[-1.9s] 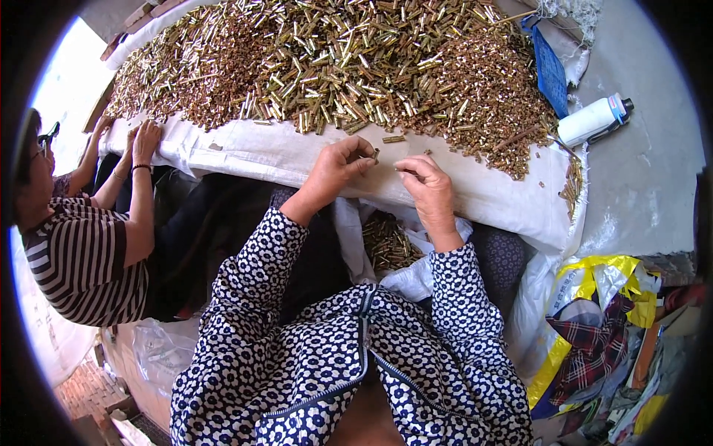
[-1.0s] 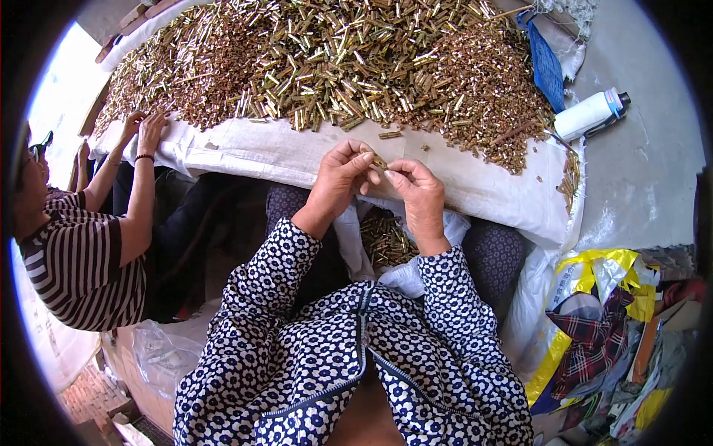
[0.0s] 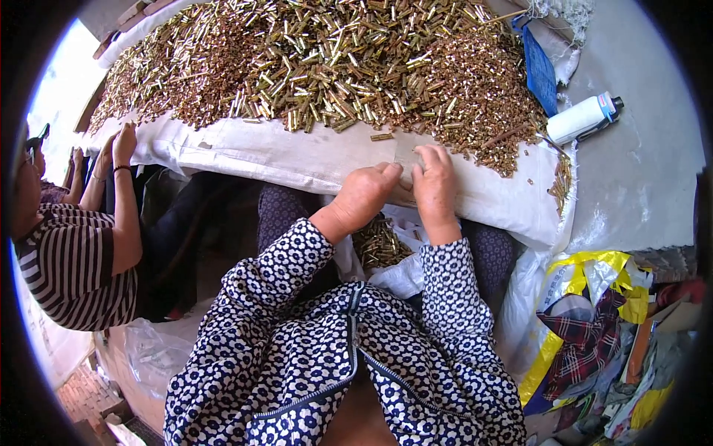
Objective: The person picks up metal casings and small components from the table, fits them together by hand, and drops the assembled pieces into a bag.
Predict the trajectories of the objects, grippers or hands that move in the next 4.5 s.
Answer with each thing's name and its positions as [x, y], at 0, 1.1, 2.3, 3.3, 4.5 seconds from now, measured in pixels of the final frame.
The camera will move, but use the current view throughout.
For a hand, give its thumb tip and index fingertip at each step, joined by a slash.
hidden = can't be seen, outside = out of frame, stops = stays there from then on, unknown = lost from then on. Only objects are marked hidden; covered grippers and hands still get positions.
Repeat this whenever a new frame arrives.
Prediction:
left hand: [388, 181]/[394, 171] [371, 166]/[368, 158] [372, 159]/[371, 162] [384, 167]/[387, 163] [379, 159]/[382, 159]
right hand: [415, 164]/[416, 152] [414, 158]/[411, 153] [393, 174]/[395, 171] [454, 162]/[456, 152] [399, 176]/[401, 171]

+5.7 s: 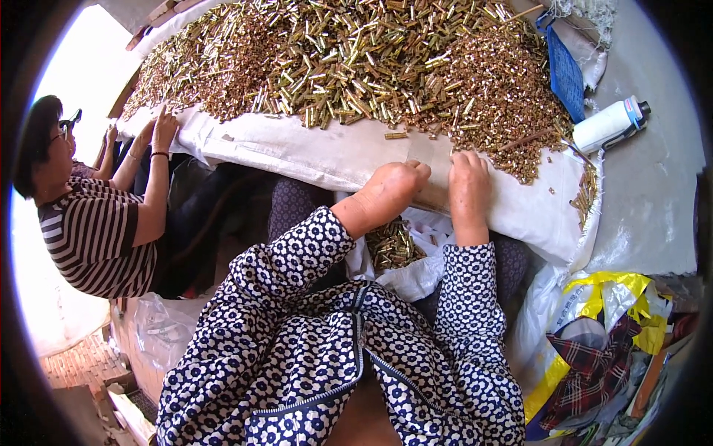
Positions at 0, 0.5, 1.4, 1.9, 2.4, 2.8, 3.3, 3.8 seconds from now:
brass metal casing: [353, 118] [353, 118] [353, 118] [353, 118] [353, 118] [353, 118] [367, 126] [402, 167]
left hand: [419, 183]/[418, 176] [385, 189]/[388, 183] [387, 156]/[390, 153] [390, 159]/[394, 162] [410, 178]/[408, 171] [393, 158]/[395, 155] [357, 130]/[357, 127] [393, 175]/[394, 169]
right hand: [455, 166]/[455, 157] [453, 167]/[453, 162] [418, 175]/[419, 168] [414, 178]/[413, 173] [425, 183]/[422, 178] [451, 164]/[449, 154] [436, 172]/[439, 168] [416, 177]/[416, 172]

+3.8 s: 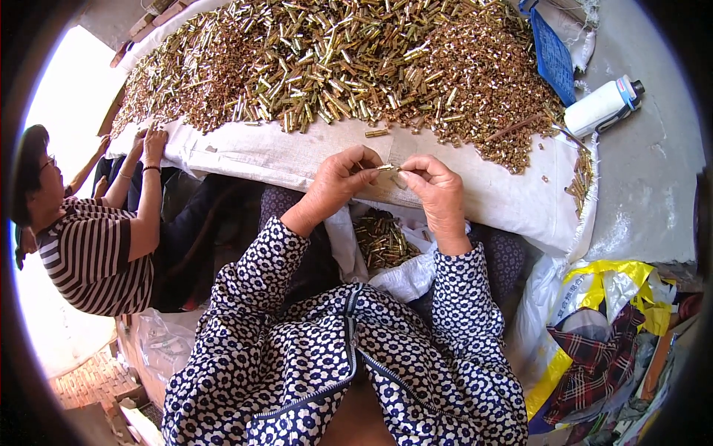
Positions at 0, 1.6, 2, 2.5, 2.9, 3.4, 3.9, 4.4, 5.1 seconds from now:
brass metal casing: hidden hidden [346, 115] [374, 171] [377, 171] hidden hidden hidden hidden
brass metal casing: hidden hidden hidden hidden hidden hidden hidden [363, 152] [374, 170]
left hand: [378, 175]/[379, 169] [347, 121]/[349, 115] [337, 122]/[340, 116] [361, 158]/[365, 158] [366, 160]/[369, 161] [397, 184]/[397, 177] [337, 117]/[339, 114] [357, 154]/[359, 149] [366, 175]/[367, 170]
right hand: [402, 175]/[402, 170] [452, 161]/[450, 150] [434, 166]/[427, 158] [388, 179]/[386, 175] [390, 180]/[389, 176] [437, 160]/[437, 148] [445, 147]/[445, 141] [399, 167]/[398, 162] [385, 177]/[383, 170]

